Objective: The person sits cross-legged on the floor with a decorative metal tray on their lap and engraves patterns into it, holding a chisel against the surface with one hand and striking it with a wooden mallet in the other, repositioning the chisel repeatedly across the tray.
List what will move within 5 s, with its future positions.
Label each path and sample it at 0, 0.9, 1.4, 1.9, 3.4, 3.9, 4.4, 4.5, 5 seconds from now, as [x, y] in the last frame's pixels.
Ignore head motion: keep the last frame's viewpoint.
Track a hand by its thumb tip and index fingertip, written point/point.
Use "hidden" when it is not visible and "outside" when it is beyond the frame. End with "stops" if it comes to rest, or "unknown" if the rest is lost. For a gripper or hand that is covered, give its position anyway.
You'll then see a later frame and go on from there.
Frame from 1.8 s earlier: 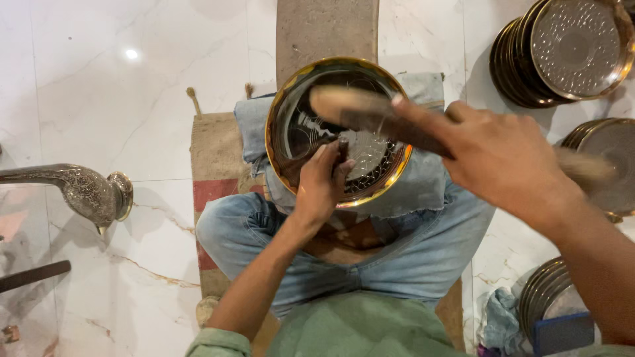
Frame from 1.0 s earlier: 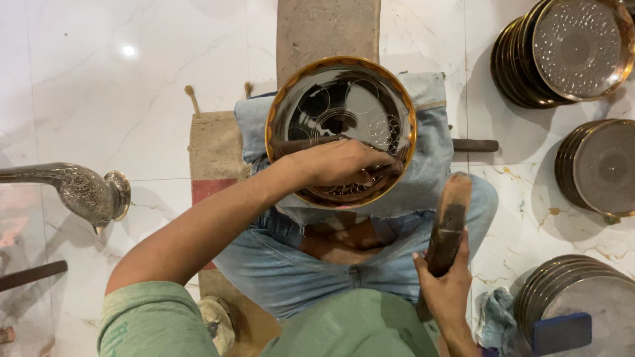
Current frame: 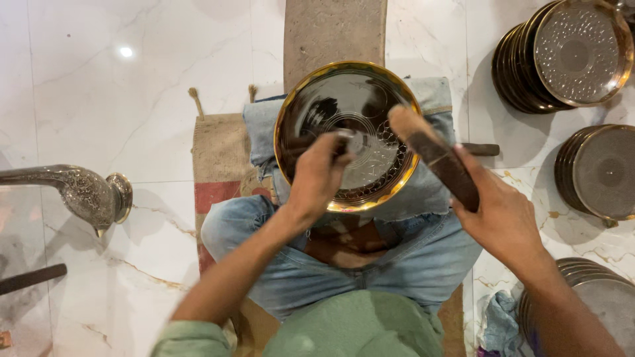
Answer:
wooden mallet stick: [456, 178] [447, 137] [467, 202] [493, 223] [469, 130] [441, 191] [481, 203] [480, 190] [438, 129]
metal chisel: [340, 145] [347, 147] [381, 163] [387, 173] [336, 145] [377, 152] [381, 152] [382, 155] [350, 138]
left hand: [350, 154]/[345, 134] [354, 159]/[353, 144] [371, 177]/[388, 158] [375, 185]/[401, 169] [345, 152]/[338, 135] [368, 171]/[386, 153] [365, 166]/[393, 146] [360, 168]/[392, 149] [355, 154]/[354, 132]
right hand: [453, 203]/[462, 146] [456, 162]/[436, 95] [442, 220]/[483, 185] [447, 223]/[506, 209] [441, 125]/[385, 92] [444, 214]/[457, 170] [443, 209]/[491, 186] [438, 203]/[488, 181] [436, 153]/[448, 87]

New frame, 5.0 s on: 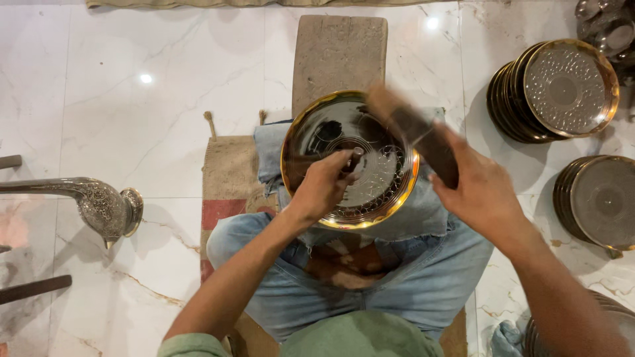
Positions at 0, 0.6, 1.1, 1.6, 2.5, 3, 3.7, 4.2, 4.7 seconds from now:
wooden mallet stick: [435, 154] [419, 131] [457, 184] [441, 174] [461, 207] [491, 204] [411, 169] [458, 210] [419, 172]
metal chisel: [352, 161] [330, 167] [358, 160] [352, 162] [359, 173] [371, 181] [320, 189] [357, 176] [312, 166]
left hand: [357, 175]/[356, 155] [345, 173]/[333, 160] [358, 175]/[360, 151] [347, 175]/[357, 151] [358, 191]/[367, 162] [360, 196]/[382, 174] [336, 188]/[322, 184] [359, 192]/[368, 171] [333, 169]/[321, 155]
right hand: [433, 176]/[442, 115] [417, 159]/[420, 97] [456, 199]/[438, 146] [441, 195]/[449, 139] [440, 241]/[468, 205] [446, 227]/[506, 184] [414, 176]/[339, 150] [460, 230]/[430, 177] [400, 201]/[440, 159]

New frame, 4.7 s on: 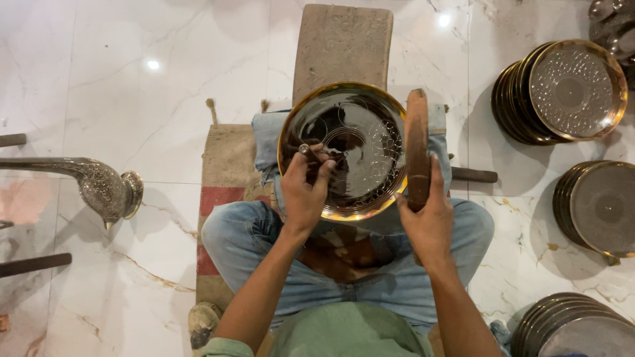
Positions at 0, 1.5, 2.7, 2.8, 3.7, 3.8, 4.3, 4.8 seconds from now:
wooden mallet stick: [418, 169] [448, 180] [365, 147] [434, 146] [461, 197] [465, 180] [458, 200] [467, 197]
metal chisel: [311, 158] [363, 164] [318, 179] [321, 186] [364, 165] [372, 170] [366, 167] [371, 175]
left hand: [331, 161]/[320, 146] [360, 180]/[372, 157] [335, 174]/[322, 174] [337, 177]/[321, 168] [365, 180]/[371, 159] [369, 183]/[379, 164] [363, 181]/[374, 155] [364, 190]/[379, 169]
right hand: [397, 197]/[439, 156] [450, 200]/[448, 153] [380, 165]/[332, 113] [407, 161]/[336, 141] [462, 216]/[442, 165] [445, 206]/[485, 155] [441, 231]/[481, 187] [444, 214]/[488, 168]

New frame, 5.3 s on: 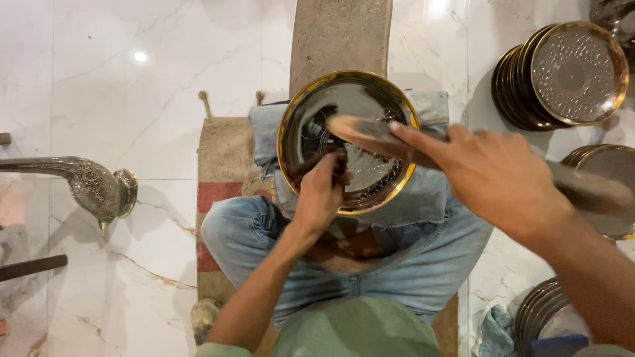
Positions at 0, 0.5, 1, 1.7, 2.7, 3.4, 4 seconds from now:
wooden mallet stick: [471, 162] [426, 145] [466, 135] [444, 147] [447, 237] [458, 205] [464, 156]
metal chisel: [339, 163] [319, 180] [328, 177] [348, 162] [380, 160] [380, 174] [336, 162]
left hand: [340, 177]/[342, 156] [337, 176]/[325, 172] [342, 174]/[330, 171] [352, 174]/[351, 155] [374, 178]/[390, 155] [362, 182]/[388, 165] [340, 171]/[338, 155]
right hand: [459, 161]/[404, 126] [411, 152]/[349, 119] [429, 143]/[362, 114] [444, 166]/[412, 111] [426, 253]/[467, 225] [432, 231]/[472, 195] [456, 158]/[394, 126]

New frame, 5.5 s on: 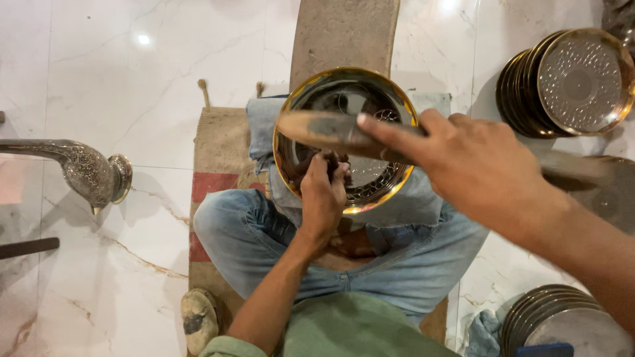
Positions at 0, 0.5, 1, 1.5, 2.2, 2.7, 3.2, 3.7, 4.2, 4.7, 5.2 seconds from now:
wooden mallet stick: [437, 149] [489, 179] [451, 229] [434, 213] [529, 206] [459, 162] [471, 177] [454, 223] [478, 210] [445, 138] [425, 126]
metal chisel: [330, 164] [360, 155] [385, 187] [304, 129] [375, 145] [376, 147] [371, 148] [385, 177] [387, 166] [348, 144] [337, 148]
left hand: [345, 164]/[335, 163] [359, 169]/[365, 147] [375, 196]/[400, 187] [323, 138]/[314, 120] [373, 162]/[387, 131] [372, 164]/[387, 137] [369, 165]/[379, 139] [374, 185]/[402, 175] [371, 178]/[399, 164] [354, 159]/[353, 133] [346, 158]/[339, 139]
right hand: [434, 153]/[365, 121] [484, 184]/[446, 142] [429, 251]/[456, 225] [401, 228]/[453, 204] [451, 197]/[518, 176] [449, 188]/[476, 141] [457, 183]/[464, 130] [424, 231]/[469, 215] [434, 215]/[490, 197] [453, 170]/[443, 120] [430, 153]/[415, 88]

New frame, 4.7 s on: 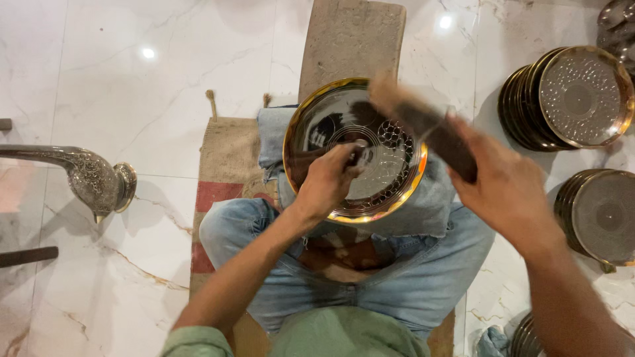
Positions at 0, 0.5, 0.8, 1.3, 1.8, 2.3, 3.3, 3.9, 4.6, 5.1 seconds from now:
wooden mallet stick: [451, 149] [434, 135] [465, 183] [434, 233] [497, 218] [455, 185] [432, 149] [479, 208] [482, 211] [472, 165]
metal chisel: [355, 154] [344, 158] [377, 165] [386, 182] [389, 171] [369, 163] [340, 159] [378, 173] [376, 164] [365, 162]
left hand: [361, 169]/[360, 144] [353, 168]/[346, 149] [370, 179]/[384, 156] [375, 191]/[400, 184] [368, 185]/[401, 167] [367, 176]/[380, 153] [348, 172]/[341, 152] [365, 189]/[386, 167] [369, 181]/[385, 160] [361, 177]/[368, 155]
right hand: [460, 180]/[450, 131] [439, 163]/[425, 98] [459, 209]/[475, 162] [426, 252]/[459, 223] [443, 224]/[496, 202] [452, 203]/[461, 157] [448, 169]/[409, 118] [444, 225]/[483, 198] [446, 228]/[503, 202] [445, 201]/[466, 148]

